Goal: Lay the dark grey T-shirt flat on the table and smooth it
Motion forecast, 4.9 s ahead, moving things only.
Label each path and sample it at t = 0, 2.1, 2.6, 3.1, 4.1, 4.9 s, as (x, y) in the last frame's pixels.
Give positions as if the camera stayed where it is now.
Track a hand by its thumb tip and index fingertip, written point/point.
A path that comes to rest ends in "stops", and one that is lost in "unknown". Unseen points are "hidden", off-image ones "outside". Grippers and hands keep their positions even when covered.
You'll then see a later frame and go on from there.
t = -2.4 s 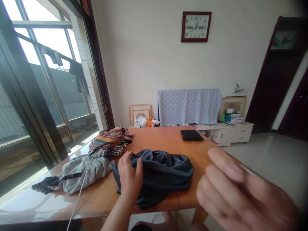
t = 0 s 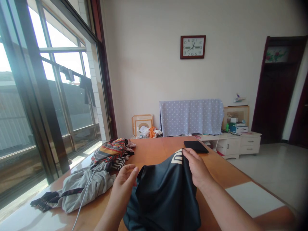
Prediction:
dark grey T-shirt: (163, 196) (171, 197) (171, 188) (170, 193) (164, 194) (169, 194)
right hand: (183, 150)/(183, 153) (174, 165)/(176, 164) (189, 148)/(187, 148) (184, 159)/(185, 159) (175, 170)/(174, 177) (178, 172)/(178, 168)

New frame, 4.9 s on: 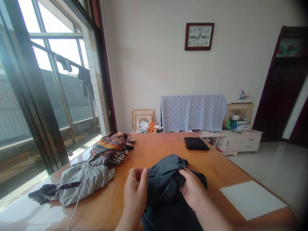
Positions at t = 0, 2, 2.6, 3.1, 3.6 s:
dark grey T-shirt: (168, 192) (171, 198) (182, 192) (192, 188) (193, 189)
left hand: (148, 172)/(144, 174) (155, 176)/(159, 179) (167, 185)/(167, 189) (153, 171)/(153, 166) (184, 161)/(184, 159)
right hand: (178, 170)/(178, 166) (190, 162)/(181, 163) (198, 169)/(198, 162) (215, 165)/(212, 162) (205, 166)/(210, 155)

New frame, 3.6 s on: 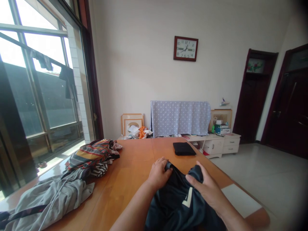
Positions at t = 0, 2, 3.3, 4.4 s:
dark grey T-shirt: (179, 202) (140, 186) (144, 178) (145, 171)
left hand: (171, 170)/(171, 168) (102, 168)/(114, 168) (127, 165)/(128, 165) (123, 153)/(125, 151)
right hand: (190, 176)/(195, 163) (172, 162)/(162, 163) (161, 164)/(159, 159) (158, 154)/(160, 148)

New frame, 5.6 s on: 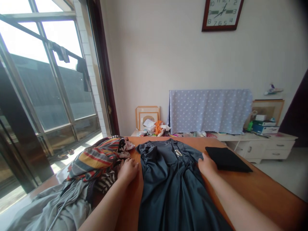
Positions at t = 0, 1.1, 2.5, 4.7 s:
dark grey T-shirt: (173, 189) outside (188, 230) outside
left hand: (138, 164)/(135, 162) outside outside outside
right hand: (200, 159)/(201, 154) outside outside outside

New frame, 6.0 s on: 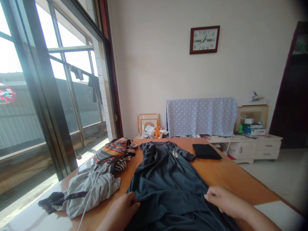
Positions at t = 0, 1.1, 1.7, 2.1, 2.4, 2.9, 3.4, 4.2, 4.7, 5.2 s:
dark grey T-shirt: (168, 187) (158, 168) (156, 167) (159, 168) (159, 168) (163, 168) (161, 171) (162, 183) (166, 186) (164, 186)
left hand: (137, 203)/(136, 205) (137, 142)/(133, 142) (130, 140)/(125, 138) (135, 143)/(132, 141) (136, 146)/(133, 145) (134, 144)/(131, 142) (138, 152)/(137, 153) (144, 172)/(144, 171) (113, 225)/(117, 212) (109, 226)/(112, 218)
right hand: (205, 196)/(211, 203) (183, 177)/(183, 176) (182, 169)/(182, 172) (181, 153)/(182, 151) (182, 146)/(182, 147) (189, 144)/(192, 145) (177, 151)/(180, 148) (181, 174)/(180, 171) (223, 194)/(220, 188) (225, 202)/(225, 202)

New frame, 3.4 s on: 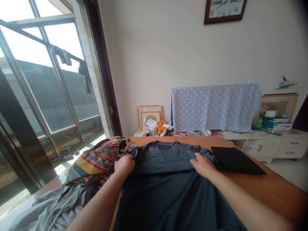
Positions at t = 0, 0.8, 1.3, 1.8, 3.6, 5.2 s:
dark grey T-shirt: (168, 194) outside outside outside outside outside
left hand: (133, 161)/(133, 162) (138, 227)/(139, 214) outside outside unknown
right hand: (192, 160)/(195, 154) (220, 230)/(210, 213) outside outside unknown

